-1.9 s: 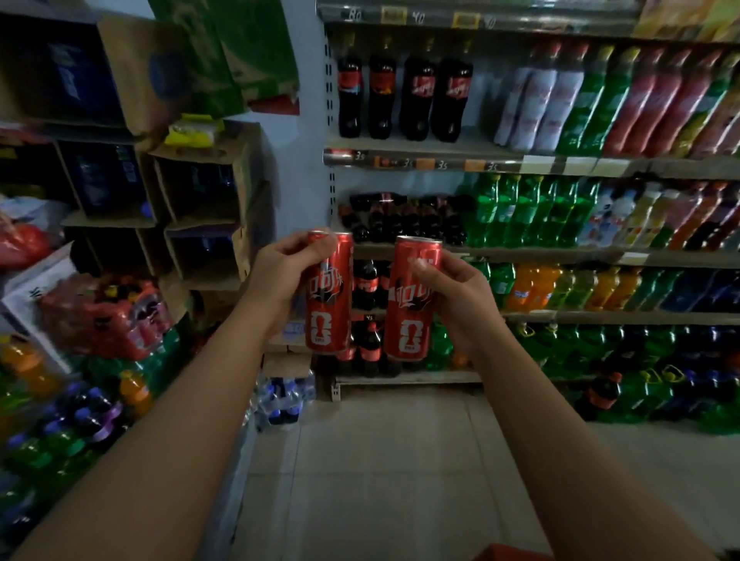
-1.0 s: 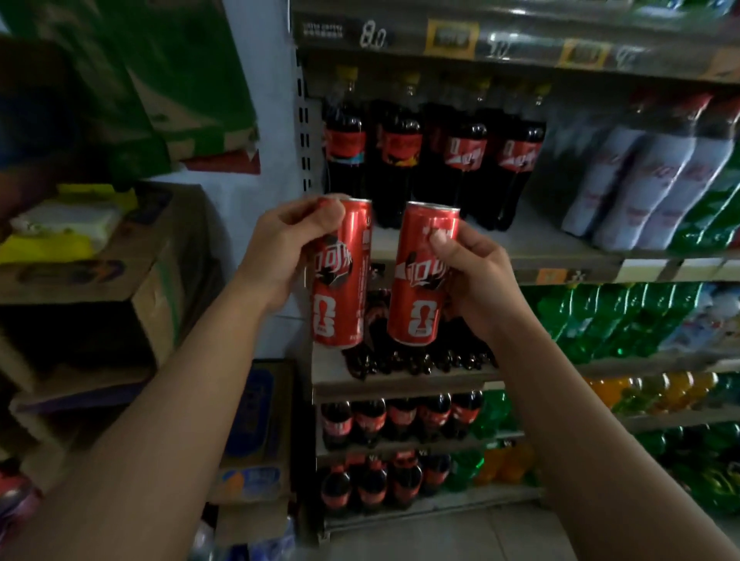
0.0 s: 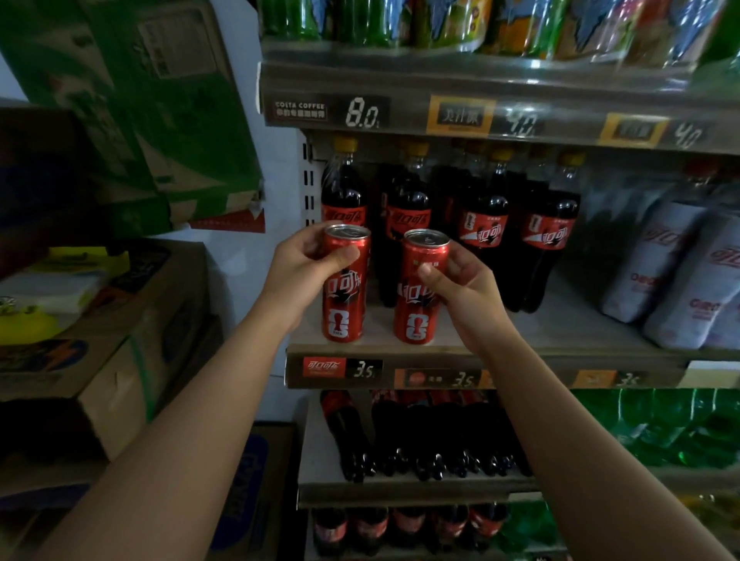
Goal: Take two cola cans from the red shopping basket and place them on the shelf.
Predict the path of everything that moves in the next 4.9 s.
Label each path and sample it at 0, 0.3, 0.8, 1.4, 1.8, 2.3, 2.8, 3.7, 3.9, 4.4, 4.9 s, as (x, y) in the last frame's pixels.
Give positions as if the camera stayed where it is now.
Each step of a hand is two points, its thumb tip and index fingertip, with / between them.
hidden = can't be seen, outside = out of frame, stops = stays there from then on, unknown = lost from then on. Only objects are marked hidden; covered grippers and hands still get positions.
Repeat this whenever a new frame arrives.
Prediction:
red cola can: (345, 283) (342, 284) (341, 282) (340, 282) (340, 282) (344, 284) (343, 286) (354, 359) stops
red cola can: (421, 287) (421, 287) (418, 288) (410, 289) (412, 289) (412, 288) (413, 290) (421, 307) stops
left hand: (358, 251)/(347, 223) (363, 294)/(331, 230) (355, 312)/(336, 272) (353, 311)/(335, 273) (351, 312)/(335, 272) (363, 314)/(331, 277) (358, 316)/(312, 271) outside unknown
right hand: (420, 271)/(423, 245) (409, 302)/(423, 258) (409, 320)/(417, 283) (399, 318)/(412, 281) (397, 315)/(413, 279) (398, 316)/(415, 281) (406, 315)/(436, 272) outside unknown

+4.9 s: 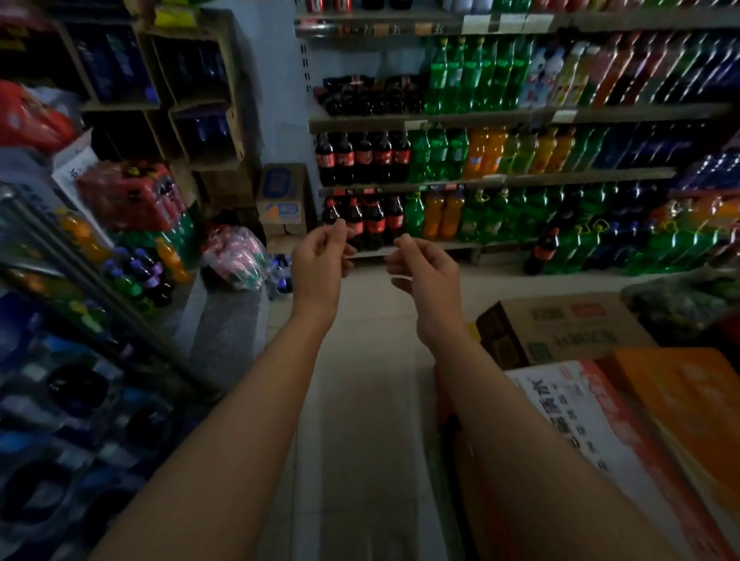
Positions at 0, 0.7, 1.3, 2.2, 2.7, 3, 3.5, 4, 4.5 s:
left hand: (338, 221)/(354, 233) outside unknown

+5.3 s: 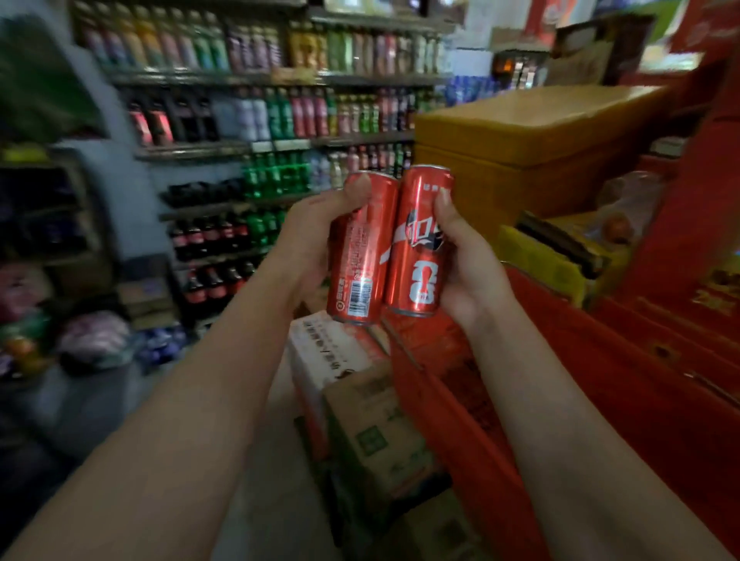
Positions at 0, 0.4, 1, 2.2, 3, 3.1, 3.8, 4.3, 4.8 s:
red cola can: (362, 248) (119, 305) (85, 347) (134, 218) (164, 164) (163, 160) (169, 125) (185, 115) (190, 124)
red cola can: (419, 241) (207, 277) (187, 315) (173, 212) (188, 169) (185, 165) (190, 127) (206, 114) (208, 123)
left hand: (374, 183)/(381, 206) (95, 244)/(117, 243) (62, 294)/(75, 283) (129, 196)/(130, 192) (161, 149)/(163, 150) (160, 146)/(163, 147) (166, 112)/(169, 113) (184, 102)/(183, 102) (189, 115)/(187, 111)
right hand: (432, 197)/(404, 211) (201, 235)/(195, 247) (175, 282)/(174, 282) (172, 196)/(172, 197) (186, 158)/(186, 161) (185, 155)/(183, 158) (192, 120)/(191, 122) (207, 108)/(207, 109) (209, 119)/(209, 117)

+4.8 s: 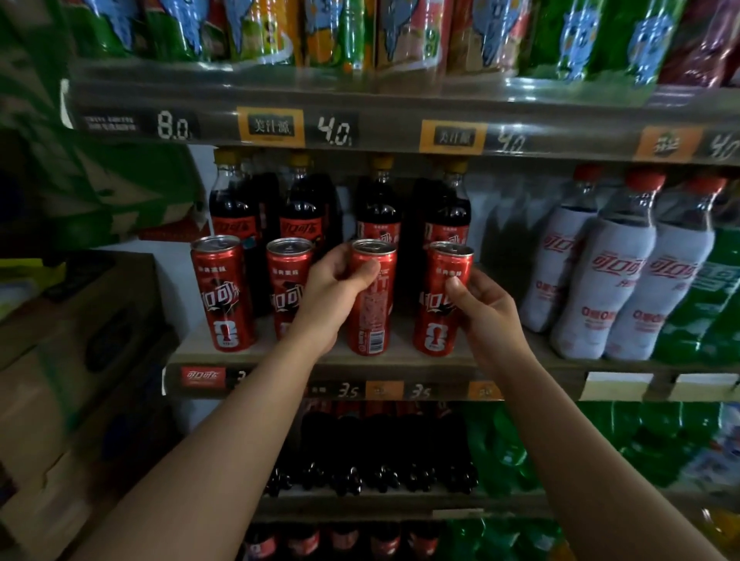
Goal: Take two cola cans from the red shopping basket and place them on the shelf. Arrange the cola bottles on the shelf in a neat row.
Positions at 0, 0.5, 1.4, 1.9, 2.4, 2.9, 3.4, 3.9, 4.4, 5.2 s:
red cola can: (371, 297) (371, 299) (377, 297) (377, 296) (376, 296) (376, 295) (377, 297) (377, 315) stops
left hand: (376, 261)/(374, 242) (404, 312)/(352, 258) (394, 317)/(368, 281) (382, 317)/(364, 284) (378, 317)/(364, 281) (378, 317)/(361, 282) (374, 319)/(349, 276) (334, 383)/(333, 374) (322, 447)/(324, 440) (337, 379)/(334, 374)
right hand: (448, 284)/(443, 267) (450, 288)/(444, 266) (433, 337)/(447, 291) (436, 337)/(452, 294) (435, 338)/(452, 296) (435, 339)/(452, 296) (434, 335)/(474, 287) (416, 394)/(432, 386) (354, 445)/(358, 444) (373, 383)/(373, 383)

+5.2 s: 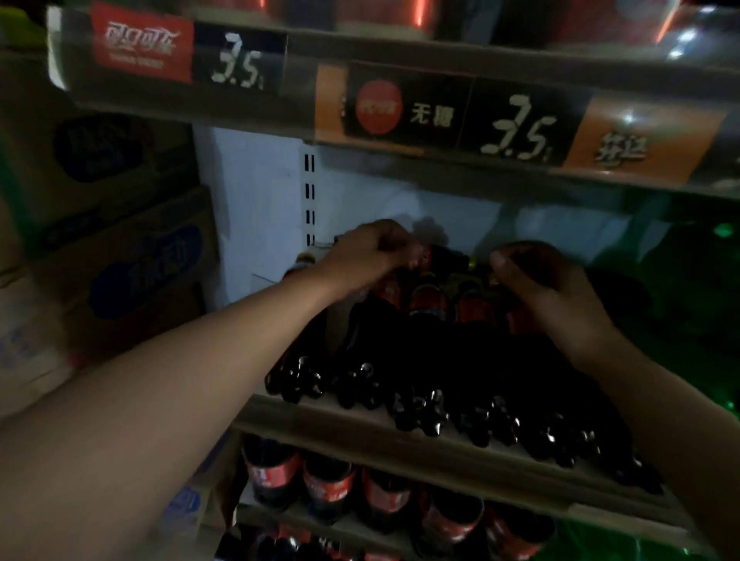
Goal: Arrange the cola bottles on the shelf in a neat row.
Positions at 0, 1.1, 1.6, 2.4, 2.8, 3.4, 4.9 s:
cola bottle with red label: (405, 257) (409, 238) (420, 223) (362, 203) (356, 201) (354, 200) (352, 207)
cola bottle with red label: (567, 283) hidden hidden (440, 211) (409, 210) (424, 207) (418, 213)
left hand: (421, 249)/(415, 246) (401, 238)/(394, 242) (411, 223)/(406, 231) (361, 223)/(355, 194) (358, 220)/(350, 195) (356, 217)/(347, 193) (341, 225)/(317, 194)

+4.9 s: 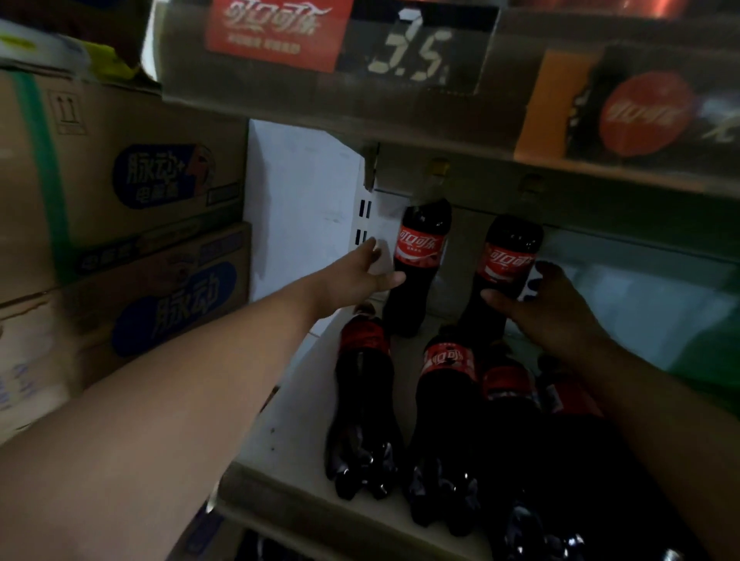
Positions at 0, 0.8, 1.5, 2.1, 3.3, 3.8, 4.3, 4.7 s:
cola bottle with black-lettered red label: (364, 399) (362, 395) (340, 308) (404, 305) (400, 301) (400, 302) (401, 302) (408, 306)
cola bottle with red and white label: (446, 422) (445, 419) (437, 396) (496, 336) (508, 331) (507, 330) (507, 328) (518, 333)
left hand: (405, 274)/(375, 238) (392, 351)/(349, 353) (367, 305)/(353, 299) (410, 351)/(386, 287) (424, 350)/(390, 281) (432, 355)/(394, 281) (426, 358)/(389, 279) (436, 343)/(369, 301)
right hand: (479, 291)/(518, 265) (415, 384)/(469, 373) (401, 394)/(448, 370) (454, 394)/(507, 347) (469, 377)/(529, 343) (464, 377)/(531, 345) (462, 375)/(533, 341) (650, 393)/(693, 374)

